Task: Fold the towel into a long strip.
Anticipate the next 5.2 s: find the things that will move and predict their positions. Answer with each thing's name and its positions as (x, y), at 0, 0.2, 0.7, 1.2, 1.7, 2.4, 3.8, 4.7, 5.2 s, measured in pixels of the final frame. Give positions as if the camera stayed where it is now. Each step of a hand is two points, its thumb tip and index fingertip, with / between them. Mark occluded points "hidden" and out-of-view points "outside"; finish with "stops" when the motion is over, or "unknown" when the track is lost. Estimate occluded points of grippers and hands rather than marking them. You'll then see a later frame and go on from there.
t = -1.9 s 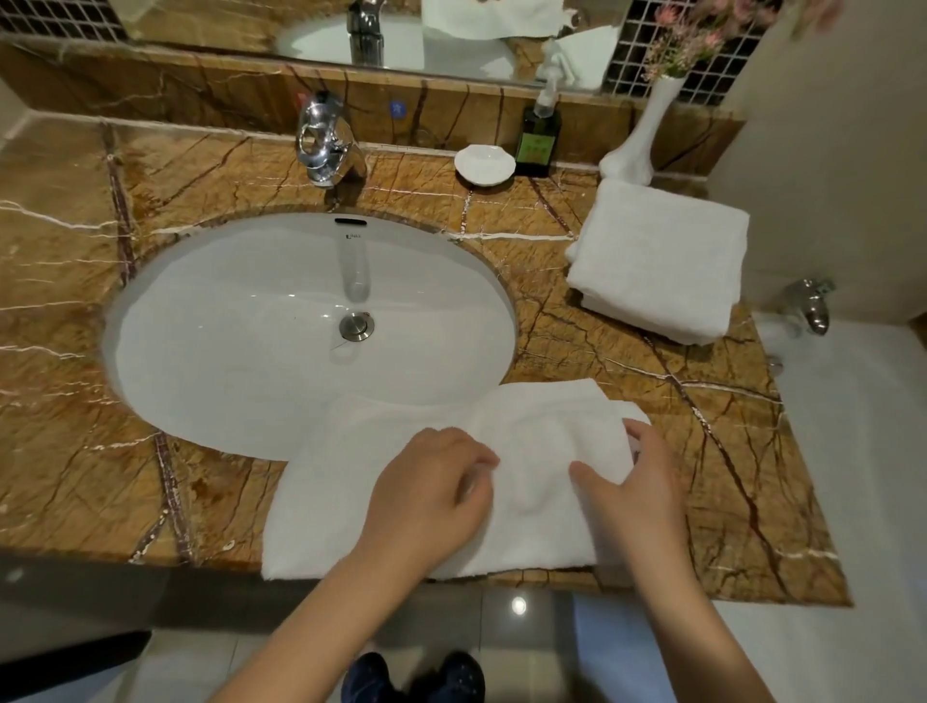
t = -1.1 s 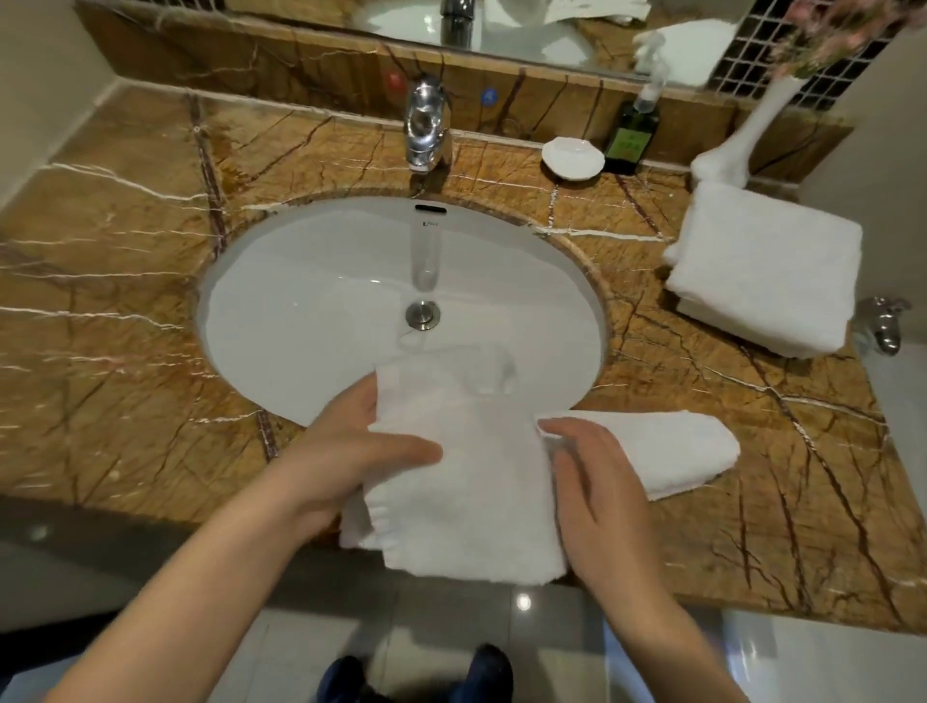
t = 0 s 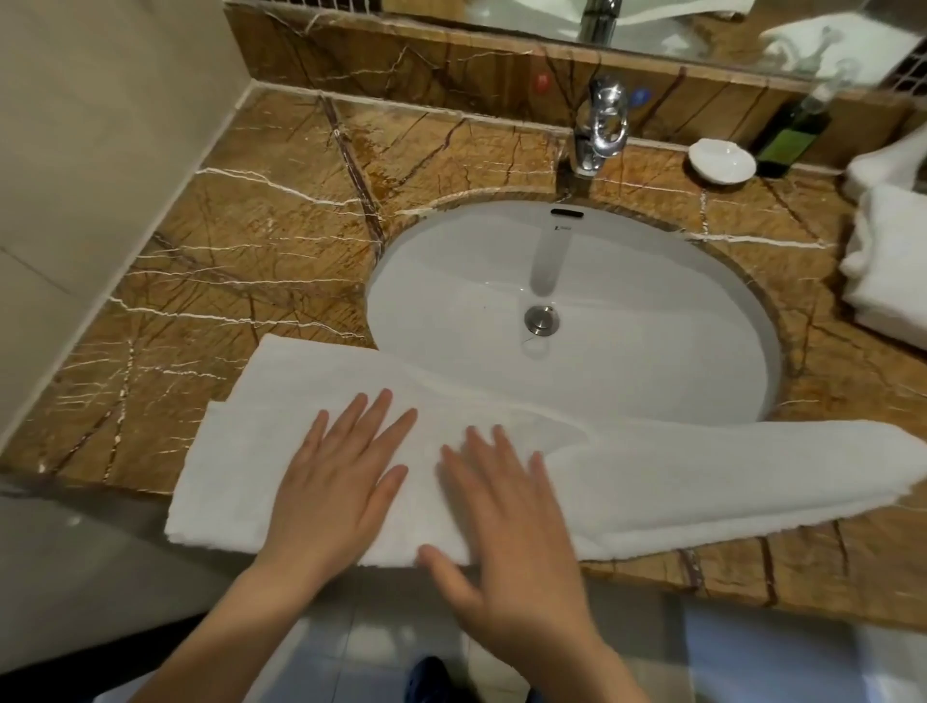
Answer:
white hand towel: (558, 478) (522, 486) (511, 475) (577, 494) (625, 506) (647, 508) (675, 518) (762, 539) (896, 554)
left hand: (398, 459)/(409, 413) (380, 465)/(388, 413) (636, 487)/(642, 446) (740, 538)/(733, 488) (844, 528)/(794, 461) (796, 432)/(777, 427) (669, 419)/(661, 423) (924, 502)/(899, 475) outside
right hand: (421, 535)/(444, 449) (566, 509)/(581, 455) (791, 473)/(805, 440) (877, 579)/(912, 572) (887, 529)/(894, 469) (890, 489)/(875, 443) (812, 525)/(779, 464) outside outside

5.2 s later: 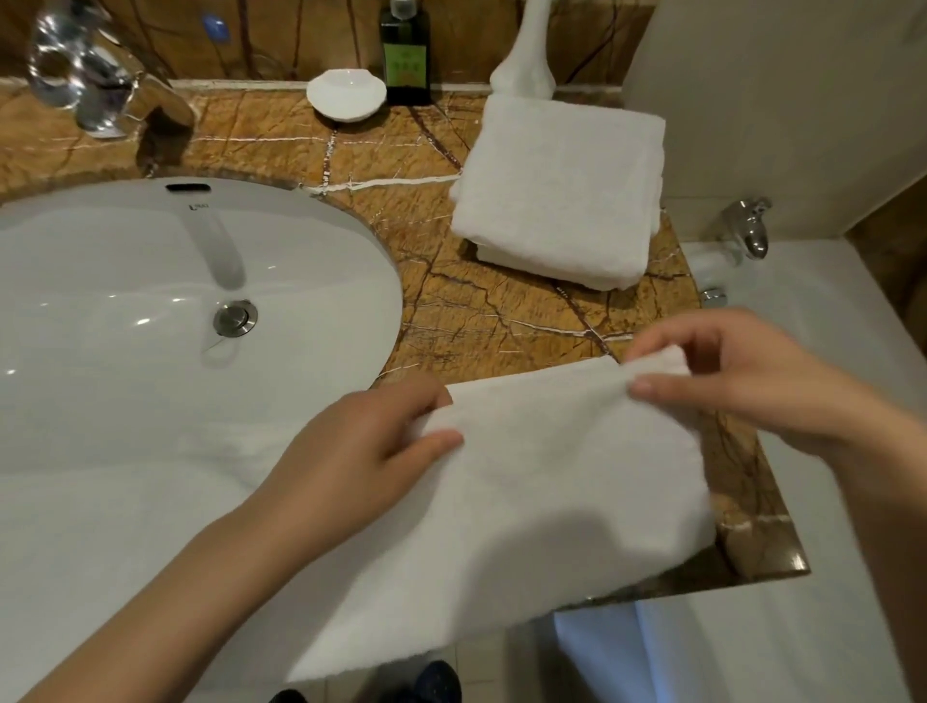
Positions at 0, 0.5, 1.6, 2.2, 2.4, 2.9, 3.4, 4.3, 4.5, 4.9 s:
white hand towel: (311, 580) (318, 567) (285, 553) (320, 555) (334, 550) (345, 551) (345, 537) (250, 554) (265, 547) (248, 563)
left hand: (462, 436)/(443, 434) (437, 390)/(423, 396) (387, 418)/(363, 420) (391, 437)/(383, 426) (391, 432)/(386, 424) (394, 410)/(381, 416) (308, 429)/(280, 446) (186, 428)/(153, 448) (133, 429)/(152, 405) outside/(43, 475)
right hand: (623, 389)/(620, 378) (600, 365)/(608, 358) (532, 456)/(534, 381) (546, 482)/(537, 409) (471, 429)/(459, 395) (419, 404)/(428, 408) (407, 403)/(427, 404) (192, 425)/(236, 420) (181, 446)/(216, 451) (184, 453)/(227, 459)

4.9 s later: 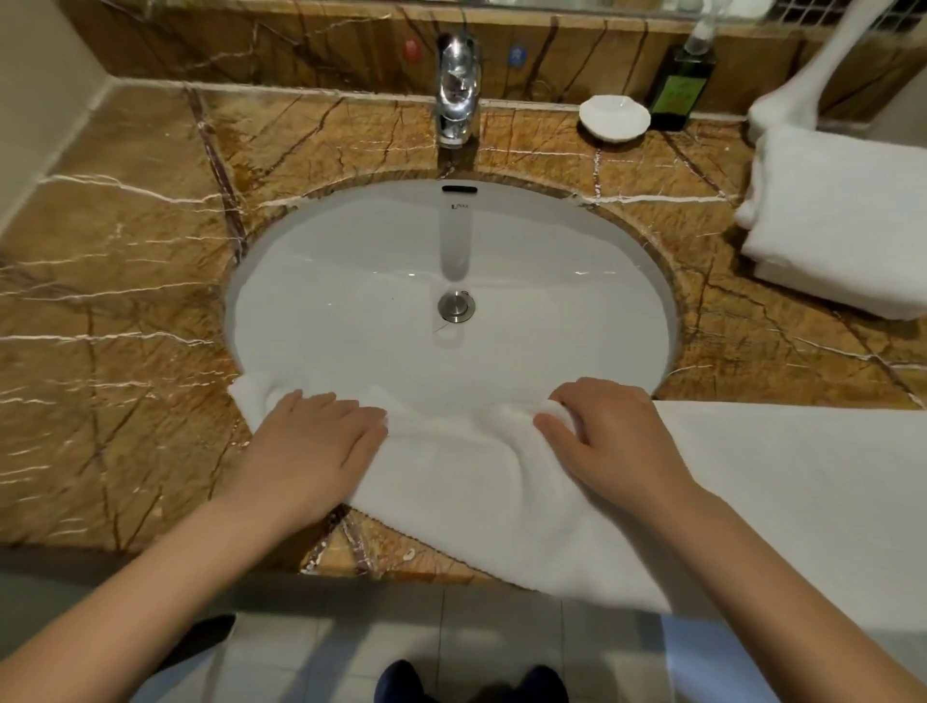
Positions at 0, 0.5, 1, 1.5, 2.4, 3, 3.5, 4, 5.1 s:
white hand towel: (601, 515) (584, 530) (571, 526) (537, 526) (447, 518) (440, 517) (459, 517) (473, 496) (494, 511)
left hand: (378, 421)/(387, 415) (278, 551)/(279, 517) (332, 386)/(325, 384) (237, 440)/(212, 436) (152, 518)/(142, 481) (53, 499)/(82, 474) (268, 398)/(284, 388) (267, 371)/(252, 383) (303, 452)/(312, 412)
right hand: (542, 412)/(553, 424) (523, 444)/(523, 422) (501, 457)/(487, 424) (229, 464)/(251, 427) (258, 386)/(268, 391) (211, 366)/(233, 380) (383, 437)/(400, 438) (441, 383)/(461, 409) (530, 412)/(516, 403)

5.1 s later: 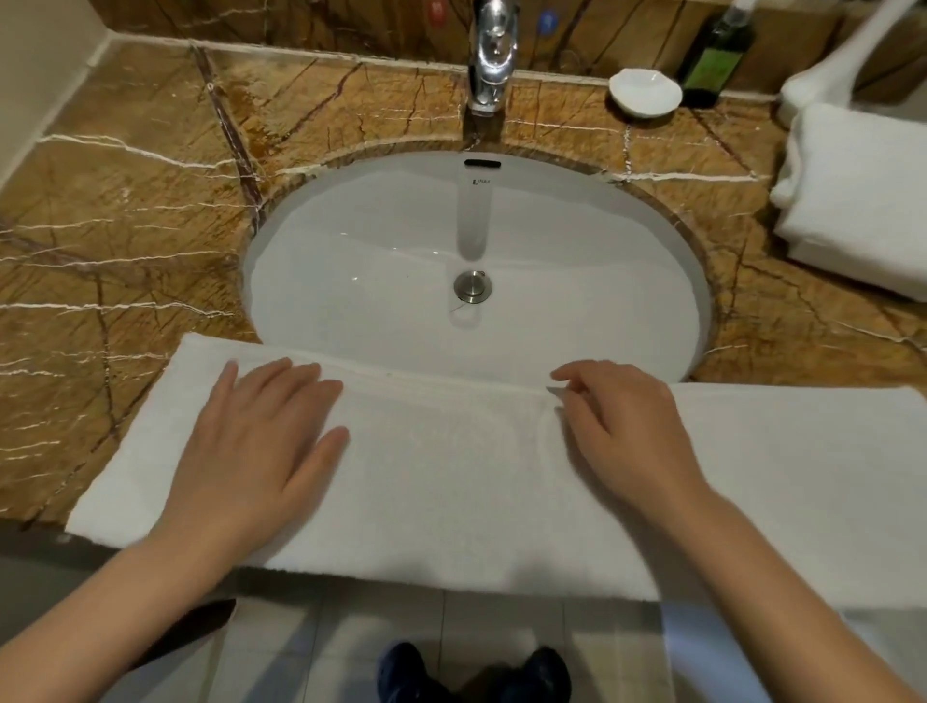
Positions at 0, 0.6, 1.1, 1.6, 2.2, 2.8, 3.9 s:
white hand towel: (536, 490) (535, 475) (535, 468) (535, 485) (522, 490) (527, 484) (572, 486)
left hand: (339, 428)/(342, 387) (398, 366)/(380, 372) (380, 354)/(373, 348) (355, 447)/(350, 385) (473, 411)/(477, 405) (589, 379)/(583, 384) (397, 401)/(379, 385)
right hand: (572, 390)/(553, 381) (572, 376)/(588, 386) (593, 361)/(601, 349) (567, 499)/(573, 427) (714, 402)/(690, 380) (716, 380)/(703, 382) (562, 398)/(535, 396)

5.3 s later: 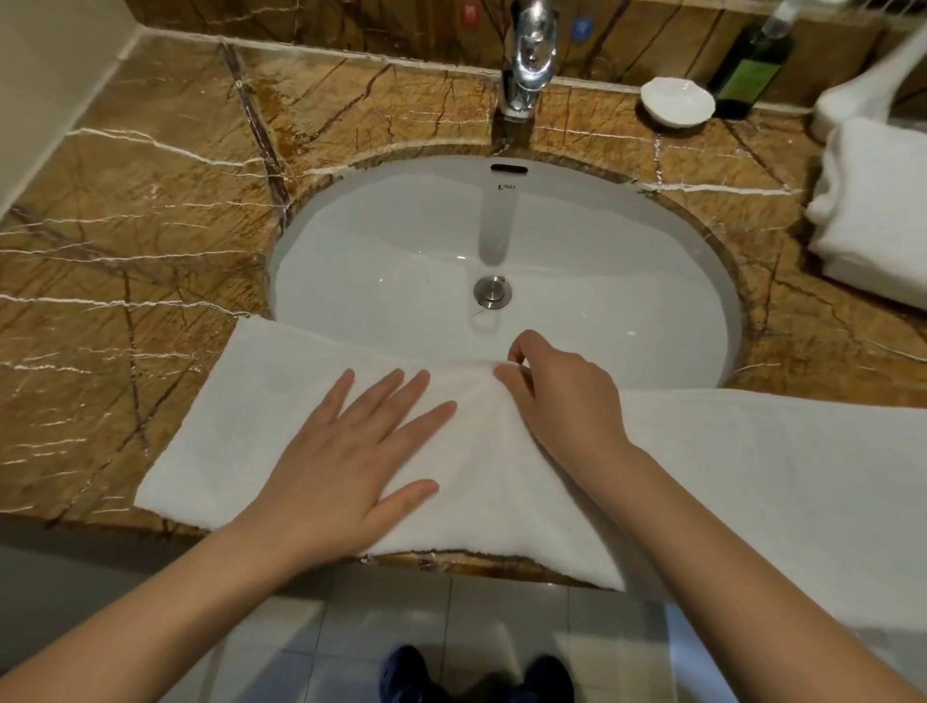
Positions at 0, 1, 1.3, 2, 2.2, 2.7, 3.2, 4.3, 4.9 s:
white hand towel: (579, 478) (579, 500) (568, 505) (557, 490) (559, 485) (562, 496) (571, 499) (553, 480) (565, 489)
left hand: (431, 474)/(441, 407) (366, 384)/(352, 381) (368, 385)/(357, 387) (370, 379)/(355, 382) (367, 368)/(346, 371) (373, 458)/(380, 395) (364, 460)/(370, 394) (376, 474)/(307, 463) (511, 550)/(524, 566)
right hand: (502, 358)/(519, 361) (479, 413)/(463, 398) (421, 406)/(436, 396) (470, 361)/(478, 354) (477, 379)/(485, 348) (504, 490)/(517, 430) (608, 471)/(612, 406) (521, 380)/(513, 373) (546, 441)/(550, 374)

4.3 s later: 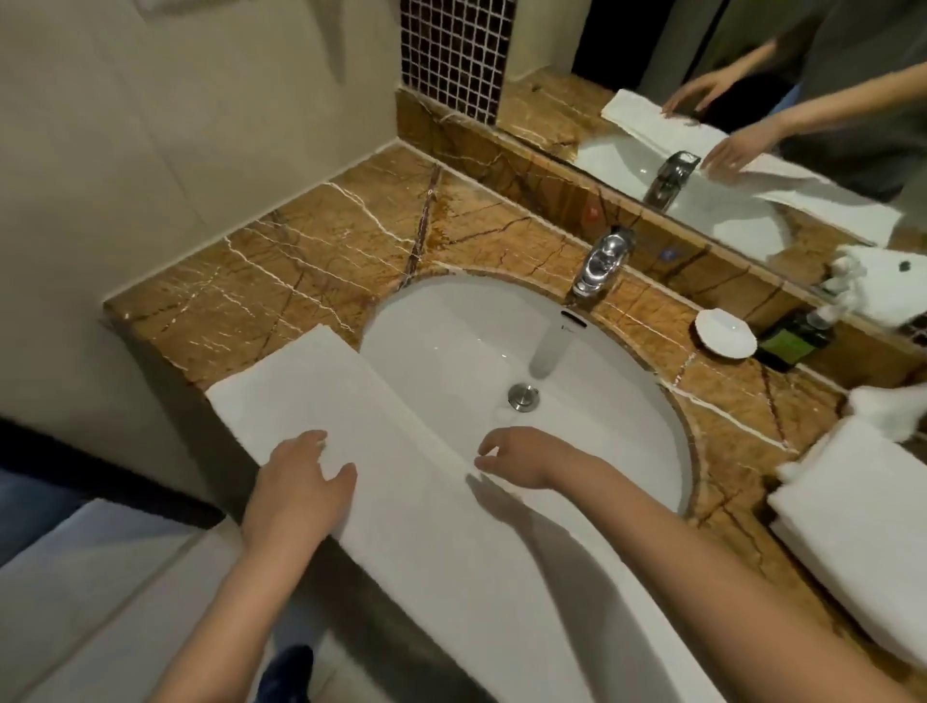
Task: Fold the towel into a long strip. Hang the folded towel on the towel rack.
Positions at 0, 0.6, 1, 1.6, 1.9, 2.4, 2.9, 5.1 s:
white hand towel: (456, 536) (460, 548) (463, 527) (461, 450) (449, 381) (355, 192) outside hidden
left hand: (353, 458)/(323, 430) (401, 560)/(403, 578) (413, 544)/(404, 552) (340, 416)/(328, 423) (283, 277)/(239, 286) unknown
right hand: (475, 459)/(480, 455) (470, 510)/(499, 468) (482, 477)/(512, 444) (481, 329)/(496, 332) (485, 214)/(495, 230) outside unknown

